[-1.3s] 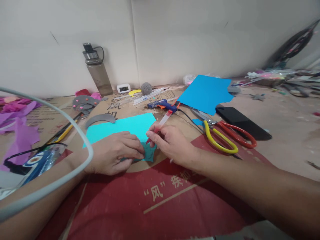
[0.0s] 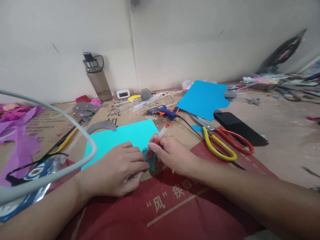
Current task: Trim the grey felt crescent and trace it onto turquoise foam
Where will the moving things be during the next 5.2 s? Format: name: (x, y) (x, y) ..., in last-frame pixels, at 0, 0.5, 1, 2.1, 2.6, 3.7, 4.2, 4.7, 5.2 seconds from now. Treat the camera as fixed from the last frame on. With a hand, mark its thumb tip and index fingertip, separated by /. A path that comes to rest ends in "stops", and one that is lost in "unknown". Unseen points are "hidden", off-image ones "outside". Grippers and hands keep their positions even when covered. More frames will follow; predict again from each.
left hand: (141, 171)/(149, 173) (144, 171)/(147, 173) (150, 176)/(154, 175) (147, 180)/(150, 178) (147, 179)/(151, 178) (147, 179)/(147, 181) (147, 179)/(148, 180) (146, 179)/(147, 181) (146, 179)/(147, 182)
right hand: (149, 144)/(152, 157) (149, 143)/(150, 157) (148, 142)/(151, 155) (149, 146)/(155, 156) (151, 143)/(160, 154) (151, 145)/(161, 154) (151, 144)/(160, 154) stops

